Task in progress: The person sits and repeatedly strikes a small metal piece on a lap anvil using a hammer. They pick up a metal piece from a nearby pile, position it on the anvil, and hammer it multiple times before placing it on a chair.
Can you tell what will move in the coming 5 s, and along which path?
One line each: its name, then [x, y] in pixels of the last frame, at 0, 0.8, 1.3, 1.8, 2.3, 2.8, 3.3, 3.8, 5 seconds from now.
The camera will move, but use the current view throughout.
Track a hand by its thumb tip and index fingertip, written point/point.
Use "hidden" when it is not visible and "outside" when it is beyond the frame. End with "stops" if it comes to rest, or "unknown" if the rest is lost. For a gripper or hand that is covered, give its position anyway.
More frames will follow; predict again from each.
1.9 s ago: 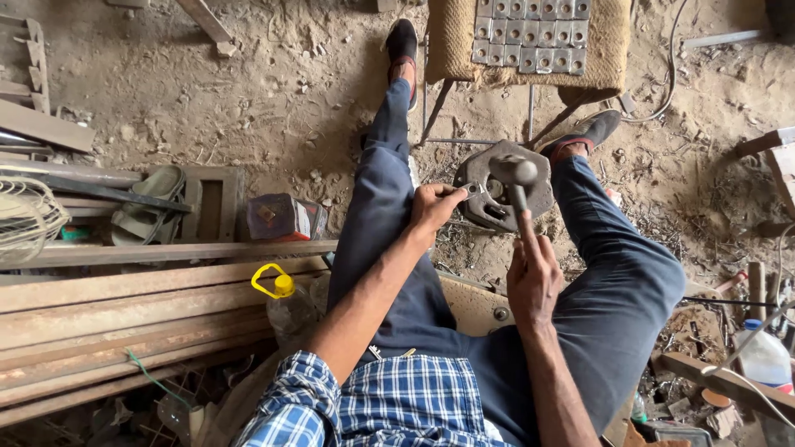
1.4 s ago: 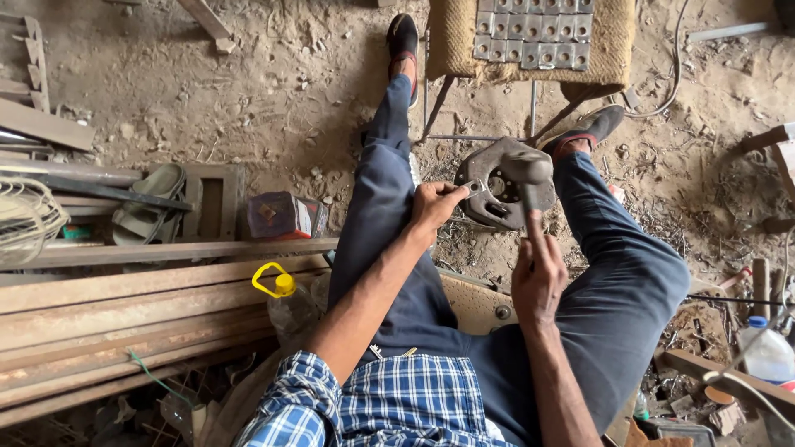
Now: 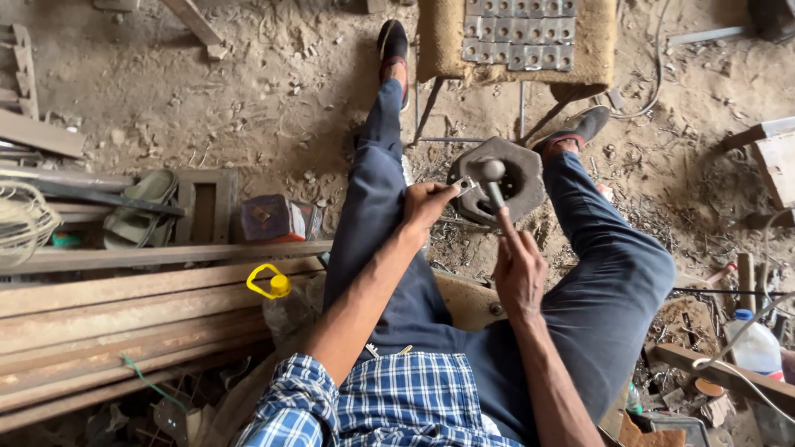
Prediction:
ball-peen hammer with metal handle: [497, 200] [509, 211] [504, 195] [513, 194] [494, 200] [502, 200] [512, 197] [513, 196] [493, 185]
small square metal plate with hole: [465, 185] [468, 186] [456, 186] [465, 186] [460, 182] [456, 181] [457, 191] [465, 166] [452, 168]
left hand: [456, 191]/[452, 194] [458, 189]/[436, 202] [448, 191]/[445, 192] [454, 190]/[451, 191] [454, 186]/[448, 191] [453, 186]/[449, 190] [467, 193]/[459, 193] [470, 179]/[468, 176] [457, 171]/[445, 149]
right hand: [503, 237]/[507, 209] [516, 245]/[509, 223] [514, 242]/[517, 204] [520, 238]/[520, 203] [507, 240]/[509, 211] [511, 239]/[515, 210] [518, 237]/[523, 208] [518, 237]/[525, 208] [505, 228]/[502, 193]

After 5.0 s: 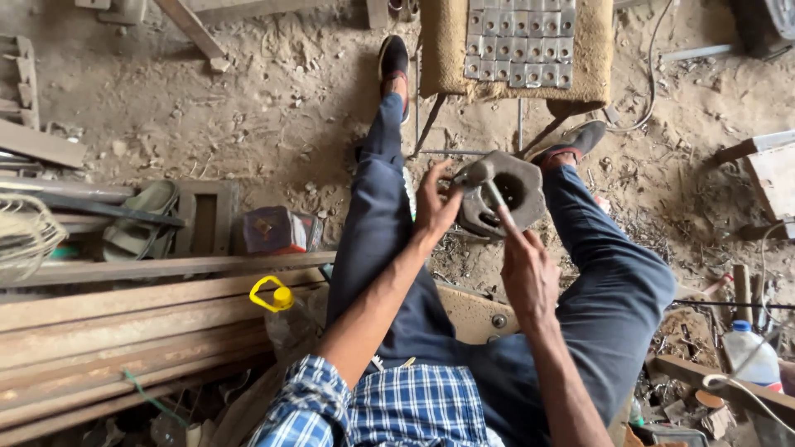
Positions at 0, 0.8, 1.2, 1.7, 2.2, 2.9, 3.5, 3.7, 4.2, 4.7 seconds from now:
ball-peen hammer with metal handle: [497, 199] [521, 214] [521, 213] [520, 213] [520, 213] [521, 205] [496, 193] [516, 196] [525, 211] [523, 212]
small square metal plate with hole: [455, 181] [454, 176] [457, 176] [457, 177] [461, 171] [471, 179] [462, 174] [470, 178] [464, 167] [475, 169]
left hand: [460, 184]/[448, 163] [449, 178]/[450, 160] [458, 181]/[459, 165] [466, 177]/[462, 165] [462, 175]/[461, 163] [447, 170]/[458, 152] [457, 174]/[464, 164] [479, 187]/[463, 164] [459, 170]/[459, 171] [470, 172]/[466, 160]
right hand: [509, 240]/[506, 206] [526, 255]/[531, 222] [524, 255]/[531, 225] [523, 256]/[531, 226] [524, 255]/[530, 225] [525, 245]/[532, 216] [504, 234]/[507, 199] [518, 240]/[528, 206] [525, 253]/[534, 219] [523, 254]/[533, 221]

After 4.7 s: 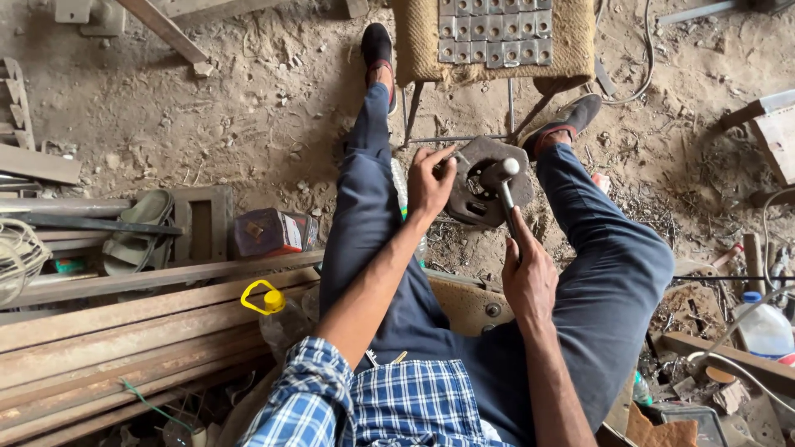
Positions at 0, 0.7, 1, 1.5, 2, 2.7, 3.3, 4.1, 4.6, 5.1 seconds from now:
ball-peen hammer with metal handle: [507, 199] [509, 180] [479, 176] [487, 170] [495, 185] [522, 208] [529, 208] [516, 203] stops
small square metal plate with hole: [458, 156] [459, 160] [453, 157] [461, 160] [450, 162] [469, 206] [512, 222] [499, 209] [428, 146] outside
left hand: [454, 160]/[450, 148] [439, 153]/[451, 151] [431, 151]/[449, 150] [430, 157]/[448, 153] [461, 166]/[453, 149] [475, 217]/[475, 199] [504, 229]/[506, 217] [483, 215]/[490, 202] [437, 150]/[432, 132] outside
right hand: [510, 241]/[518, 207] [509, 218]/[516, 185] [490, 215]/[489, 181] [497, 214]/[498, 180] [506, 224]/[514, 188] [534, 226]/[540, 205] [520, 232]/[523, 221] [513, 223]/[519, 209] [518, 222]/[522, 212] [522, 218]/[526, 212]

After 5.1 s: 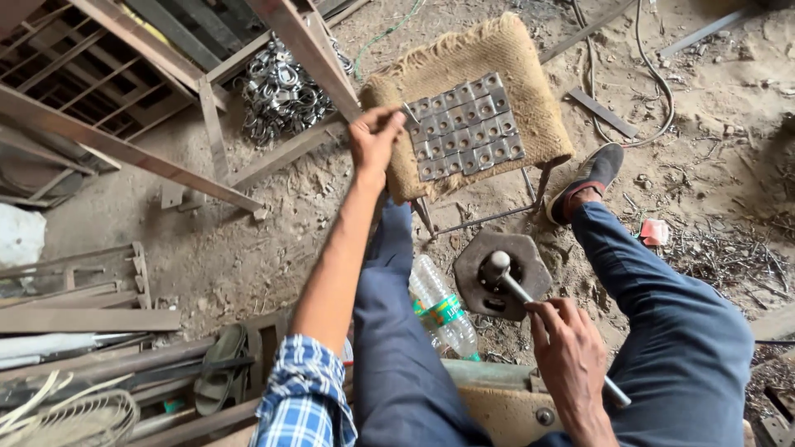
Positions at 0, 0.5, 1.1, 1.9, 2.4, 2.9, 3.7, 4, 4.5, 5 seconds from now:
small square metal plate with hole: [409, 114] [400, 86] [407, 93] stops
small square metal plate with hole: hidden hidden hidden hidden hidden hidden hidden hidden [478, 283] [445, 268]
left hand: [402, 117]/[401, 108] [394, 81]/[394, 71] [403, 88]/[402, 82] [404, 86]/[402, 84] [403, 84]/[404, 83] [394, 102]/[393, 84] [473, 293]/[454, 266] [485, 309]/[486, 297] [468, 282]/[470, 280] [451, 273]/[441, 260]
right hand: [532, 316]/[536, 308] [535, 310]/[536, 303] [535, 310]/[537, 303] [535, 310]/[534, 302] [534, 311]/[535, 303] [531, 312]/[535, 304] [532, 334]/[525, 310] stops

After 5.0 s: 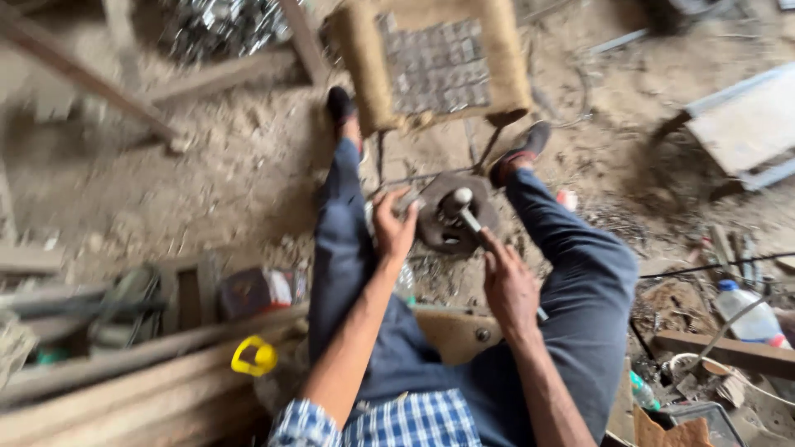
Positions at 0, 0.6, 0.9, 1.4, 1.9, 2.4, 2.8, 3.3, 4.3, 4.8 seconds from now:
ball-peen hammer with metal handle: [475, 225] [470, 224] [460, 212] [454, 209] [459, 210] [474, 225] stops
small square metal plate with hole: [409, 200] [421, 201] stops
left hand: [414, 205]/[406, 192] [431, 210]/[417, 189] [427, 212]/[410, 189] [429, 212]/[398, 193] [430, 213]/[393, 193] [432, 207]/[423, 186] stops
right hand: [488, 255]/[488, 229] [487, 254]/[483, 228] [474, 244]/[471, 219] [470, 239]/[463, 215] [475, 241]/[471, 213] [483, 248]/[488, 224] stops

